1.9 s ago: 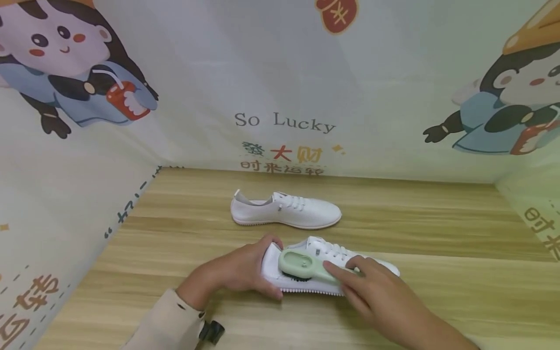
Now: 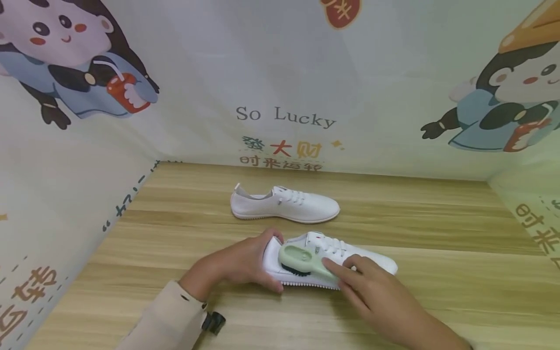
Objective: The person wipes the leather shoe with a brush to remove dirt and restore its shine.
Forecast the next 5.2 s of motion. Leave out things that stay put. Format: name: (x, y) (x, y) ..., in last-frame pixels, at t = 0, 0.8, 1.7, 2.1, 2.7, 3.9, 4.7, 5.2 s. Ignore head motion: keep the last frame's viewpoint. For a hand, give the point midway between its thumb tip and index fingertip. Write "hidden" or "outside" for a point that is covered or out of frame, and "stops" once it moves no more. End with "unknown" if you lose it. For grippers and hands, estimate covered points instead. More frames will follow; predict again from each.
white leather shoe: (326, 261) (324, 262) (323, 260) (322, 262) (323, 262) (316, 246) (318, 257) (317, 258)
light green shoe brush: (308, 262) (344, 269) (385, 261) (373, 264) (328, 261) (356, 251) (382, 247) (379, 257)
left hand: (276, 259) (276, 258) (276, 257) (276, 258) (276, 258) (271, 244) (270, 248) (268, 250)
right hand: (322, 266) (358, 274) (397, 266) (386, 269) (342, 264) (366, 253) (378, 247) (373, 256)

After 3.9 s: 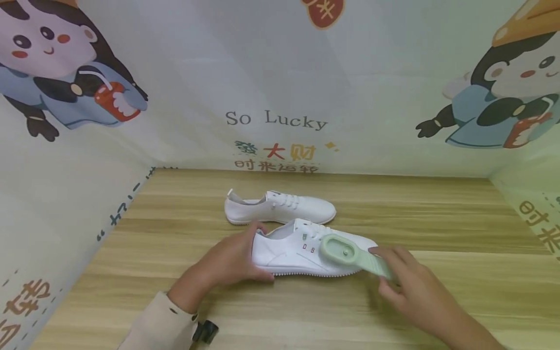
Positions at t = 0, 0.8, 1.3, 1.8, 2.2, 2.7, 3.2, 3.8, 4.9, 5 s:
white leather shoe: (312, 251) (313, 262) stops
light green shoe brush: (352, 256) (378, 250) (375, 261) (377, 251) (384, 259) (367, 259) (382, 250) (381, 265) (380, 256) (381, 258)
left hand: (265, 249) (264, 254) (262, 255) (268, 260) (266, 263) (267, 261) stops
right hand: (362, 257) (375, 251) (369, 260) (370, 244) (375, 253) (365, 256) (378, 251) (377, 261) stops

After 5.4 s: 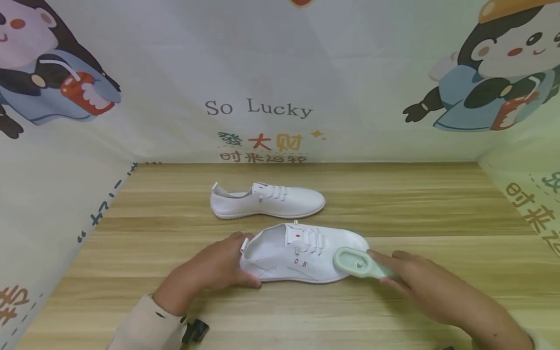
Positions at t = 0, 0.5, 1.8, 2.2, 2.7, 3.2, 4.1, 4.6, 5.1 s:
white leather shoe: (304, 254) (304, 253) (312, 247) (312, 251) (310, 257) (309, 259) (306, 265) (307, 267) (306, 270)
light green shoe brush: (362, 264) (357, 250) (372, 226) (372, 236) (369, 244) (365, 250) (355, 253) (356, 255) (336, 263)
left hand: (255, 253) (256, 253) (260, 244) (257, 242) (252, 232) (254, 231) (255, 237) stops
right hand: (361, 260) (355, 248) (368, 226) (368, 234) (365, 239) (363, 246) (356, 249) (359, 254) (341, 259)

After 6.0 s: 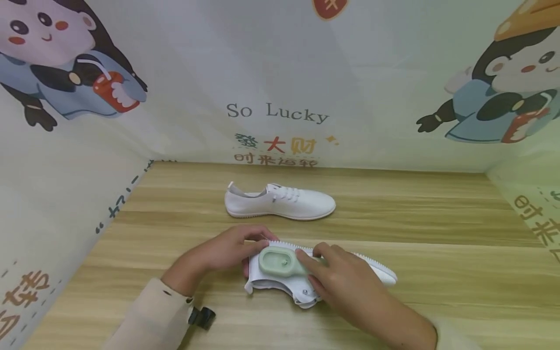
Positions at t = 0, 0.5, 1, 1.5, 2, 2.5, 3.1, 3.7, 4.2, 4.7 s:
light green shoe brush: (288, 262) (311, 263) (349, 265) (351, 261) (319, 254) (301, 252) (326, 254) (335, 264) (299, 264) (341, 265)
right hand: (296, 258) (316, 261) (353, 263) (355, 258) (322, 253) (308, 250) (330, 253) (341, 260) (305, 260) (344, 261)

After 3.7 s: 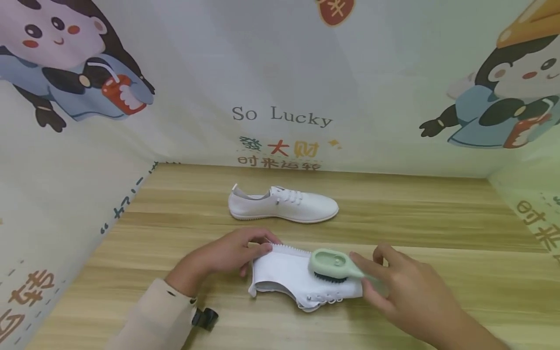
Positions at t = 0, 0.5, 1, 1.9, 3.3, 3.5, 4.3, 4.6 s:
light green shoe brush: (339, 266) (302, 266) (344, 267) (335, 263) (305, 258) (326, 257) (379, 263) (376, 262)
right hand: (344, 262) (308, 262) (348, 263) (341, 261) (309, 253) (329, 254) (384, 261) (381, 260)

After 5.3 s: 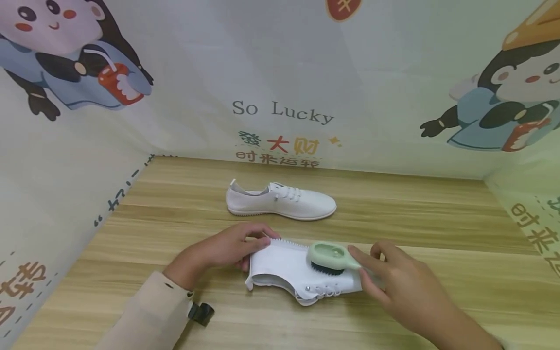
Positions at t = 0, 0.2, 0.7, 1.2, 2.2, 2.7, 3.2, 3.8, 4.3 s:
white leather shoe: (315, 273) (314, 275) (303, 275) (307, 277) (317, 269) (317, 268) (316, 269) (314, 273) (307, 274)
light green shoe brush: (337, 259) (323, 258) (289, 259) (298, 261) (379, 263) (392, 261) (366, 257) (327, 253) (297, 252)
right hand: (342, 255) (327, 254) (295, 254) (303, 258) (381, 260) (396, 260) (370, 255) (332, 252) (303, 249)

